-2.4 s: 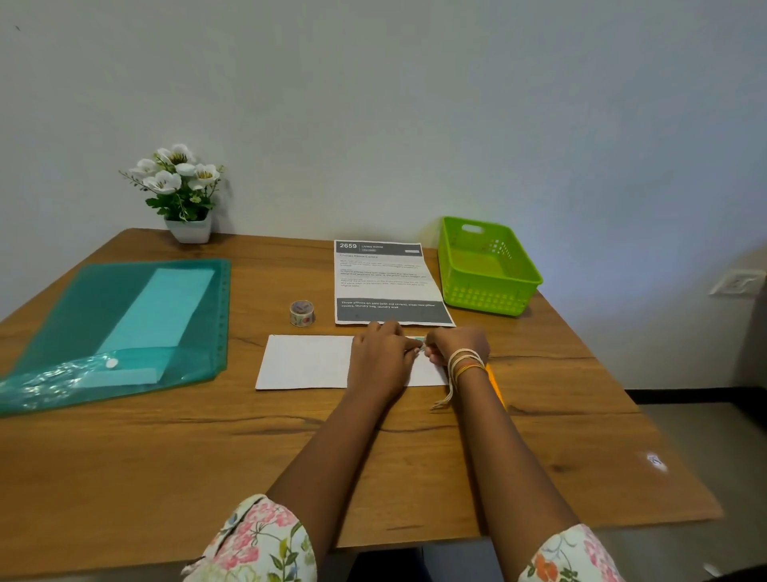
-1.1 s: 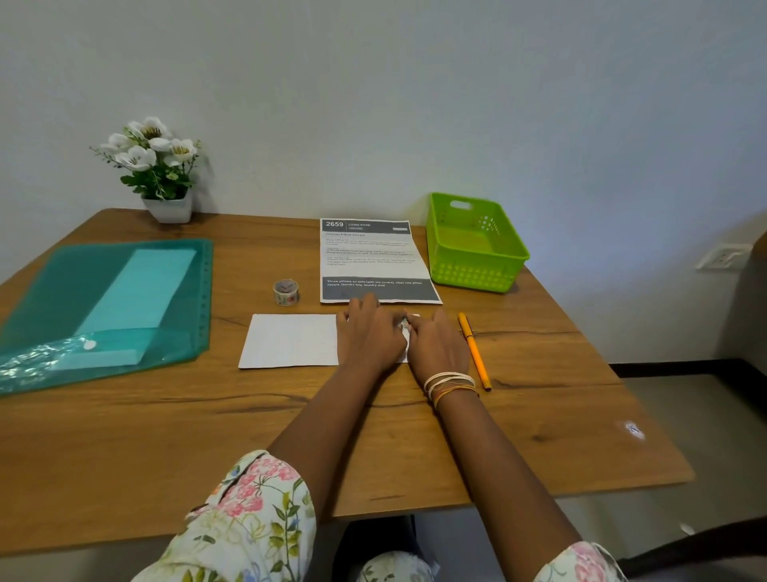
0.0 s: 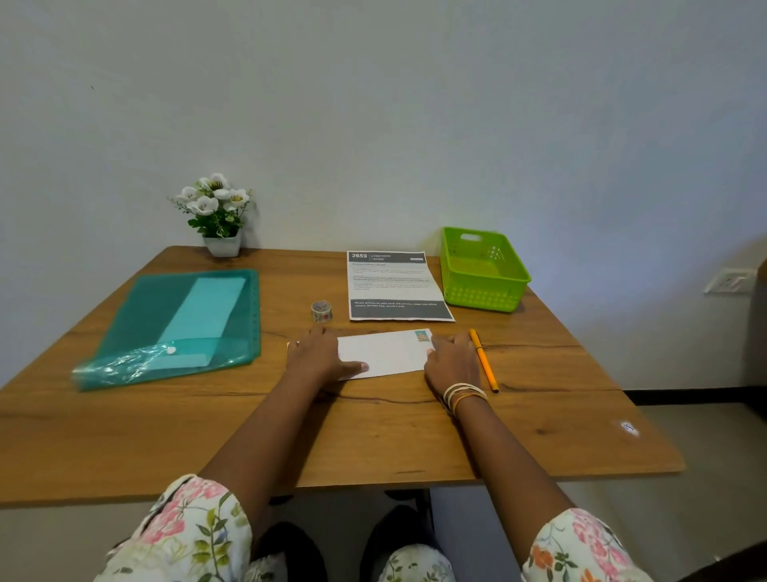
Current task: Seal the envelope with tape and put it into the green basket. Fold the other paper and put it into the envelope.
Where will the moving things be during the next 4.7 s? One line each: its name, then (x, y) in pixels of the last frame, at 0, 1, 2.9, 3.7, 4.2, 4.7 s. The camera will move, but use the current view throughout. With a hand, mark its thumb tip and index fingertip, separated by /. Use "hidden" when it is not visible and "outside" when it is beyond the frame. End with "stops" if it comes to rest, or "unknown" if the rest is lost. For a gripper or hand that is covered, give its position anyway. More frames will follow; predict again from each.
white envelope with patterned tape: (369, 356) (383, 344) (476, 261) (483, 269) stops
left hand: (366, 364)/(333, 339) (384, 334)/(362, 332) (455, 267)/(458, 261) (353, 337)/(359, 327) (339, 341)/(347, 329) (338, 338)/(346, 329)
right hand: (433, 346)/(434, 333) (421, 335)/(440, 328) (501, 258)/(505, 260) (388, 330)/(396, 318) (366, 318)/(370, 311) (394, 319)/(394, 319)

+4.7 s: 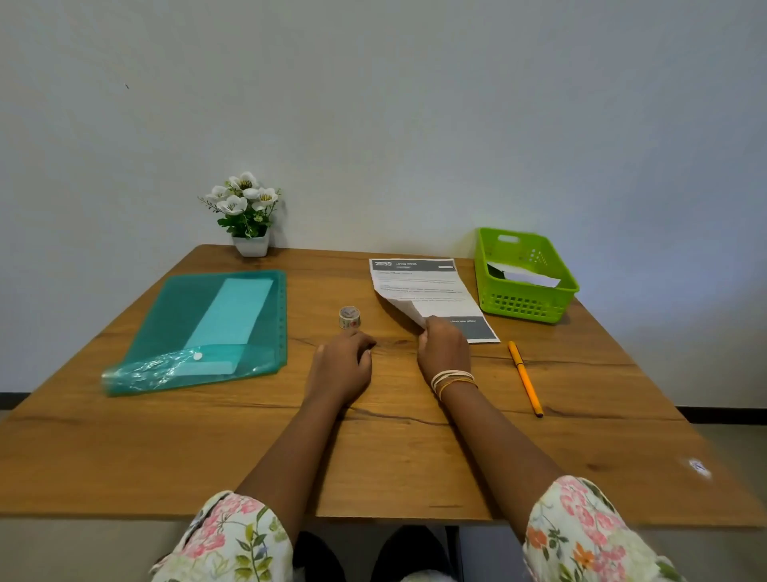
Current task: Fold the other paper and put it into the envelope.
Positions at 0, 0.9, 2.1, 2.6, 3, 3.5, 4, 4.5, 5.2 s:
printed paper with gray bands: (429, 295) (394, 377) (401, 386) (392, 390) (397, 385) (394, 376) (405, 376) (407, 375) (417, 382)
left hand: (367, 348)/(376, 339) (312, 329)/(319, 339) (310, 364)/(309, 355) (304, 364)/(307, 357) (303, 364)/(307, 356) (310, 350)/(317, 330) (352, 386)/(352, 372) (348, 379)/(341, 371) (374, 370)/(382, 357)
right hand: (426, 330)/(427, 329) (484, 404)/(479, 412) (341, 395)/(347, 361) (441, 380)/(447, 353) (388, 385)/(399, 360) (371, 388)/(384, 355) (388, 376)/(386, 362) (376, 392)/(380, 372) (377, 355)/(389, 395)

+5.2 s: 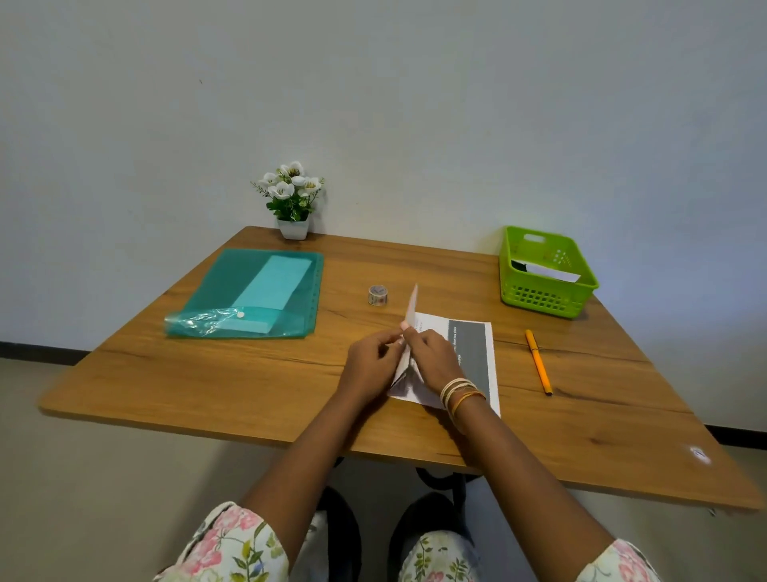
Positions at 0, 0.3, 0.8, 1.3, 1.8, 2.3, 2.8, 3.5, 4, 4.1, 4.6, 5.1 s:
printed paper with gray bands: (437, 353) (438, 356) (426, 356) (426, 354) (432, 347) (423, 357) (426, 357) (434, 354) (472, 336) stops
teal plastic folder: (255, 292) (255, 292) (255, 292) (255, 292) (255, 292) (255, 292) (255, 292) (255, 292) (255, 292) (255, 292) (266, 292) (297, 302)
plain white envelope: (270, 292) (270, 292) (270, 292) (270, 292) (270, 292) (270, 292) (270, 292) (270, 292) (270, 292) (270, 292) (270, 292) (309, 294)
left hand: (400, 338)/(407, 328) (414, 355)/(414, 346) (394, 339)/(383, 320) (384, 334)/(381, 308) (415, 356)/(418, 329) (410, 359)/(414, 334) (410, 358)/(407, 332) (413, 354)/(412, 327) (415, 354)/(411, 331) (398, 348)/(397, 331) (349, 338)/(327, 316) (330, 326)/(327, 307)
right hand: (404, 325)/(412, 360) (425, 349)/(429, 353) (427, 342)/(434, 335) (403, 333)/(415, 363) (453, 345)/(443, 345) (452, 354)/(437, 333) (419, 358)/(419, 333) (432, 367)/(429, 340) (455, 344)/(475, 324) (447, 347)/(460, 321) (395, 344)/(393, 334) (395, 341)/(392, 326)

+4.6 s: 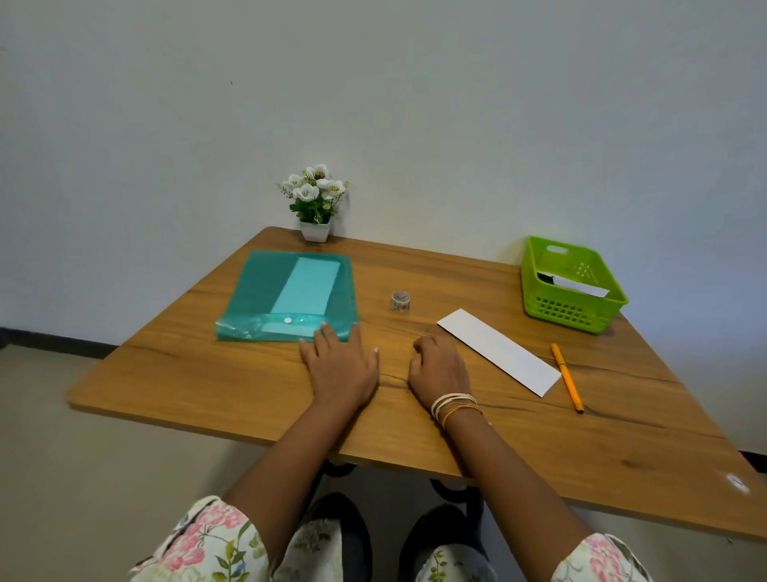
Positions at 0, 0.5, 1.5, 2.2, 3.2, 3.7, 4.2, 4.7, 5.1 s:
teal plastic folder: (292, 295) (323, 306) (335, 311) (331, 310) (341, 312) (340, 312) (338, 300) (326, 301) (316, 304)
plain white envelope: (304, 294) (337, 299) (349, 301) (339, 300) (363, 313) (359, 311) (410, 296) (433, 253) (386, 319)
left hand: (373, 344)/(350, 321) (355, 332)/(352, 312) (337, 346)/(326, 323) (320, 329)/(316, 340) (329, 337)/(326, 343) (330, 339)/(327, 345) (339, 326)/(332, 354) (318, 343)/(310, 313) (329, 347)/(340, 326)
right hand: (419, 352)/(416, 343) (419, 350)/(416, 334) (377, 379)/(362, 368) (358, 343)/(359, 324) (368, 349)/(373, 353) (371, 342)/(370, 341) (473, 267)/(470, 267) (482, 286)/(473, 273) (415, 365)/(403, 352)

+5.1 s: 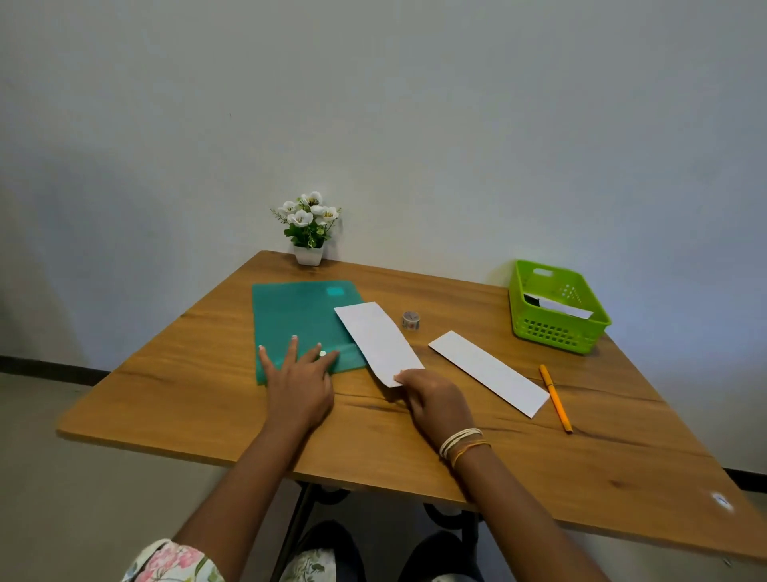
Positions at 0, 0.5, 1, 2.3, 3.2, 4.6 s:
printed paper with gray bands: (488, 372) (488, 372) (488, 372) (484, 374) (466, 398) (430, 383)
teal plastic folder: (310, 328) (288, 325) stops
left hand: (323, 371)/(333, 349) (329, 356)/(302, 339) (394, 364)/(404, 360) (405, 372)/(405, 364) (395, 372)/(405, 364) (399, 370)/(404, 364)
right hand: (408, 388)/(396, 374) (395, 375)/(392, 363) (421, 379)/(410, 374) (481, 374)/(508, 369) (467, 407)/(453, 390) (463, 407)/(466, 396)

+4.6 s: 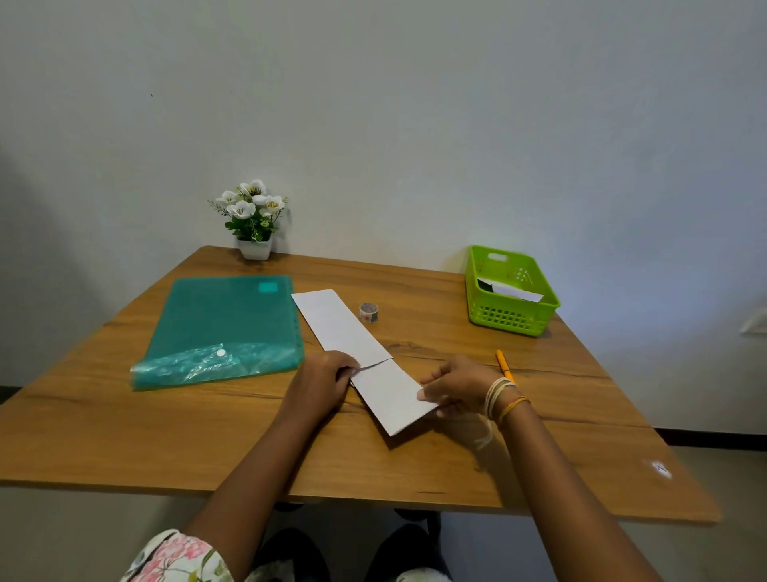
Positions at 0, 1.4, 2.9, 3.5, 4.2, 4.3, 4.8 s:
plain white envelope: (340, 329) (347, 330) (348, 330) (342, 327) (340, 327) (335, 324) (326, 311)
left hand: (351, 367)/(357, 361) (351, 369)/(356, 362) (360, 378)/(367, 361) (359, 379)/(360, 356) (353, 375)/(356, 355) (349, 375)/(354, 349) (301, 353)/(303, 323)
right hand: (417, 401)/(421, 390) (397, 382)/(386, 366) (388, 371)/(385, 364) (376, 358)/(380, 359) (363, 361)/(369, 363) (360, 360)/(362, 362) (352, 360)/(353, 375)

